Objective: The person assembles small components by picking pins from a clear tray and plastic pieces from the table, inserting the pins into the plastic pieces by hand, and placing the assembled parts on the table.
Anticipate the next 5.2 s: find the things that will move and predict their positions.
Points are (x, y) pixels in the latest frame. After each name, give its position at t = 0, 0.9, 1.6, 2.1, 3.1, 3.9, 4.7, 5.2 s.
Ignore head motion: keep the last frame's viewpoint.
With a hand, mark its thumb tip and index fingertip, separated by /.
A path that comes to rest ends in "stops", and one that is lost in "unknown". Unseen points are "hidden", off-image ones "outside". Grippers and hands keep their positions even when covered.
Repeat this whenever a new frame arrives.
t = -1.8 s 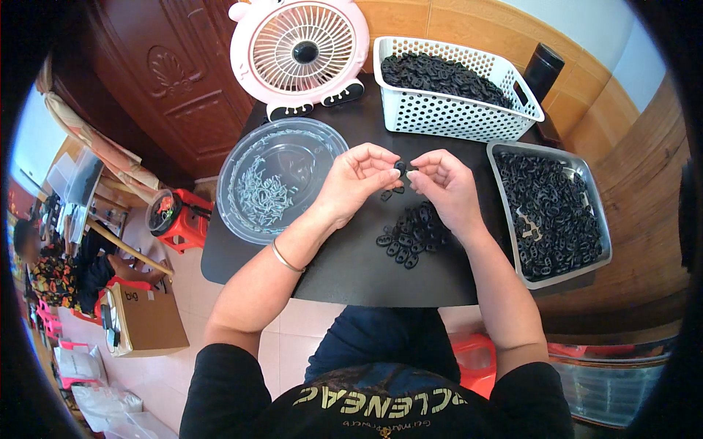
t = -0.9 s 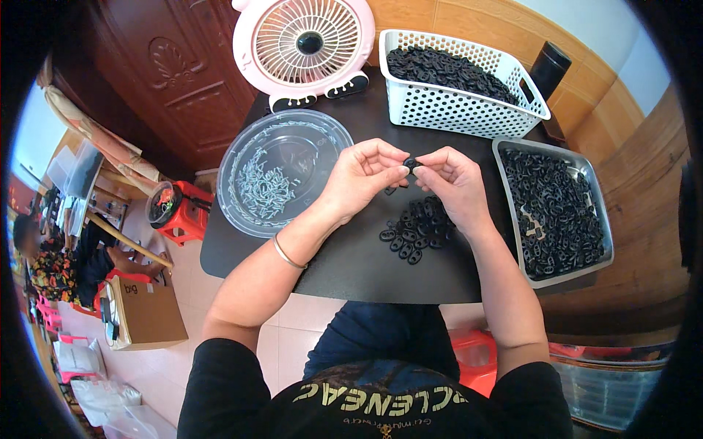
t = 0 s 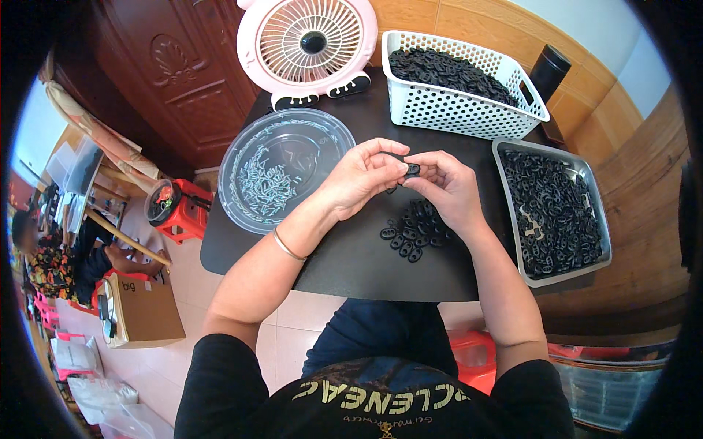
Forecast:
black plastic buckle: (411, 170) (413, 174) (455, 99) hidden hidden hidden hidden hidden
small black plastic piece: hidden hidden (401, 184) (402, 183) hidden hidden (408, 151) (395, 152)
left hand: (405, 163)/(407, 150) (405, 169)/(403, 155) (400, 161)/(403, 171) (397, 182)/(403, 164) (395, 203)/(402, 194) (321, 152)/(312, 149) (358, 123)/(355, 130) (383, 148)/(384, 140)
right hand: (410, 182)/(412, 159) (411, 184)/(413, 164) (451, 107)/(459, 85) (452, 116)/(455, 97) (415, 181)/(414, 179) (414, 157)/(412, 150) (407, 151)/(406, 144) (403, 154)/(396, 142)

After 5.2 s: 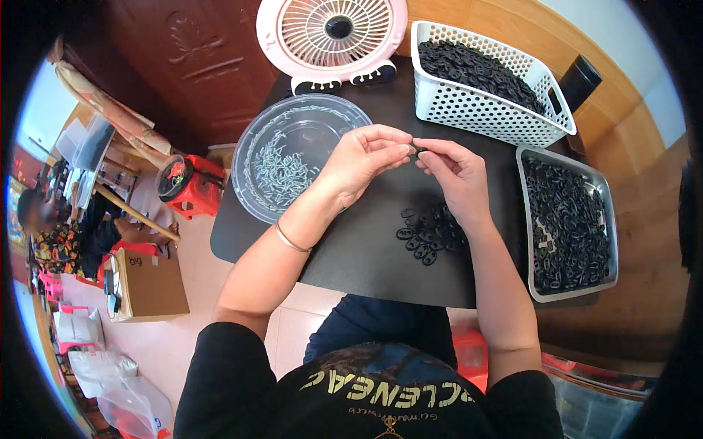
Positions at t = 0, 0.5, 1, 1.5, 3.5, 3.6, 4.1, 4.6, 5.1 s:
small black plastic piece: (420, 150) (421, 152) (419, 152) (418, 153) (445, 139) (450, 136) hidden hidden hidden
small metal pin: (412, 148) (415, 151) (414, 153) (413, 155) (438, 134) (444, 131) (451, 132) hidden hidden
left hand: (408, 145)/(410, 136) (408, 150)/(407, 135) (409, 151)/(406, 136) (409, 151)/(406, 139) (421, 164)/(417, 146) (425, 172)/(424, 152) (434, 217)/(446, 205) (468, 192)/(480, 180) (446, 200)/(452, 194)
right hand: (428, 153)/(422, 139) (426, 154)/(427, 143) (426, 155)/(427, 146) (425, 156)/(425, 148) (451, 137)/(447, 127) (454, 135)/(450, 125) (465, 132)/(461, 122) (495, 128)/(494, 119) (489, 124)/(488, 117)

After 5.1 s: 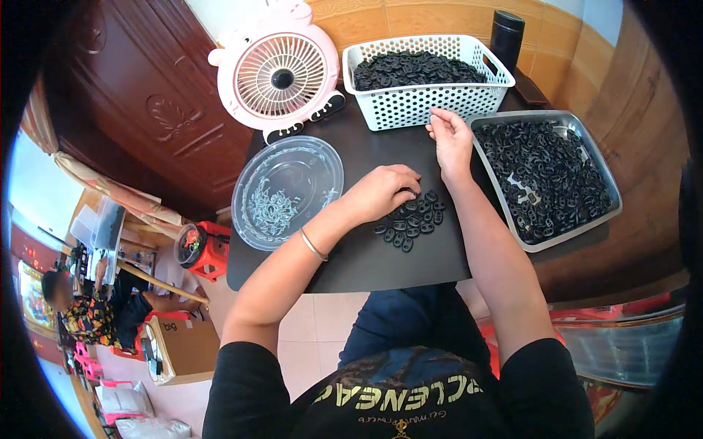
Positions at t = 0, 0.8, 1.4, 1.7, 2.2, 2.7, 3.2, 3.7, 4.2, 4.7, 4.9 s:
small black plastic piece: hidden (400, 151) (387, 162) (387, 162) (385, 164) (386, 164) (385, 166) (385, 168) (380, 173) (383, 168) (382, 166)
black oval plastic piece: hidden (369, 158) (375, 163) (377, 163) (380, 165) (381, 164) (382, 167) (382, 168) (379, 173) (382, 167) (380, 166)
left hand: (415, 193)/(420, 187) (365, 158)/(364, 151) (372, 161)/(375, 148) (373, 164)/(375, 152) (377, 168)/(379, 152) (378, 169)/(380, 153) (379, 172)/(382, 157) (379, 175)/(383, 159) (371, 166)/(373, 150) stops
right hand: (436, 114)/(433, 108) (404, 153)/(399, 143) (397, 163)/(391, 152) (396, 163)/(391, 154) (393, 167)/(392, 158) (395, 165)/(395, 156) (394, 168)/(394, 161) (392, 170)/(392, 163) (387, 181)/(376, 157) (387, 175)/(381, 156) (386, 172)/(379, 154)

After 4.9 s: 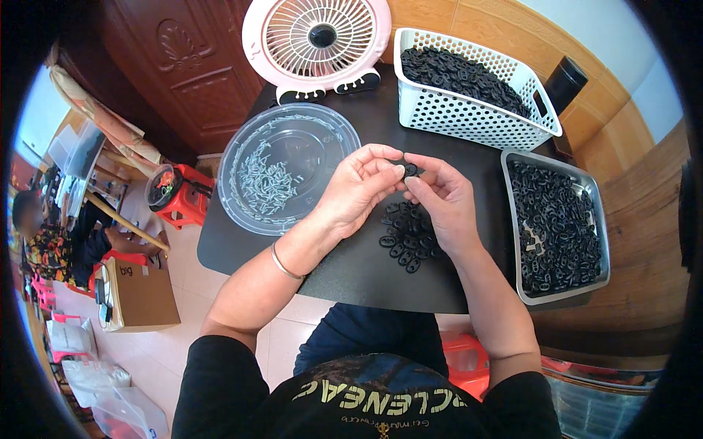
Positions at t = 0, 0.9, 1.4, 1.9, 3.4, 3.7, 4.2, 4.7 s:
small black plastic piece: (411, 170) (410, 179) (412, 183) (449, 64) hidden hidden hidden hidden
black oval plastic piece: (409, 169) (409, 178) (410, 183) (449, 64) hidden hidden hidden hidden
left hand: (401, 167)/(402, 153) (401, 170)/(400, 157) (404, 178)/(401, 158) (380, 132)/(383, 120) (402, 147)/(408, 140) (401, 153)/(405, 144) stops
right hand: (413, 179)/(411, 156) (410, 189)/(411, 164) (408, 193)/(412, 175) (445, 71)/(463, 55) (428, 171)/(426, 160) (425, 163)/(424, 151) (422, 166)/(421, 155) unknown

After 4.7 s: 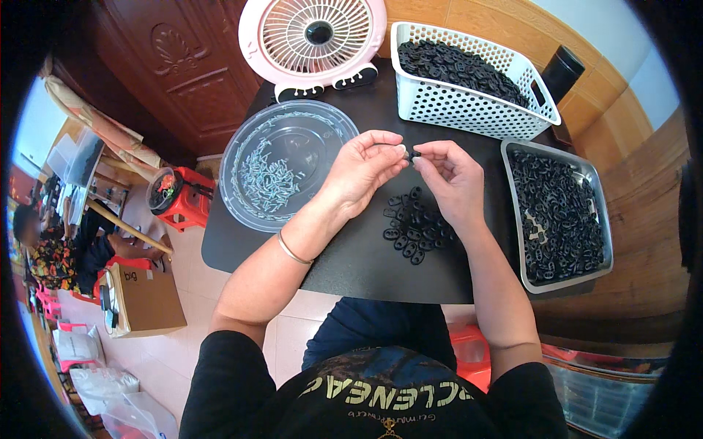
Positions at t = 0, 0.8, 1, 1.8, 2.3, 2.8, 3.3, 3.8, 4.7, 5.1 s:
small black plastic piece: (416, 155) (418, 155) (414, 157) (417, 156) (437, 144) (432, 148) (422, 157) (416, 157) stops
small metal pin: (409, 156) (407, 155) (407, 157) (421, 149) (429, 145) (424, 148) (413, 157) hidden hidden hidden
black oval plastic piece: hidden hidden hidden hidden hidden (405, 187) (401, 152) (404, 153) stops
left hand: (402, 146)/(400, 137) (402, 140)/(404, 142) (404, 146)/(407, 161) (410, 156)/(410, 160) (415, 174)/(419, 160) (408, 189)/(409, 177) (394, 149)/(398, 143) (401, 156)/(402, 142) stops

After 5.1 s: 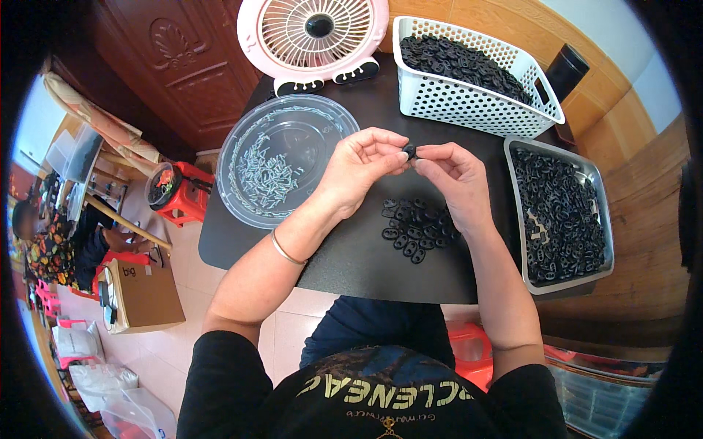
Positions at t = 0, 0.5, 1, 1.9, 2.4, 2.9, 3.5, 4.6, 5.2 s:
small black plastic piece: (413, 154) (414, 156) (413, 158) (415, 156) (414, 157) (412, 162) (412, 174) (415, 158) (414, 161)
black oval plastic piece: (409, 151) (408, 150) (409, 155) (410, 154) (411, 156) (410, 161) (411, 174) (414, 158) (413, 161)
right hand: (425, 161)/(424, 152) (420, 167)/(422, 160) (421, 166)/(424, 157) (424, 159)/(426, 152) (421, 159)/(424, 154) (417, 168)/(418, 145) (410, 186)/(413, 162) (417, 165)/(425, 153) (416, 169)/(422, 151)

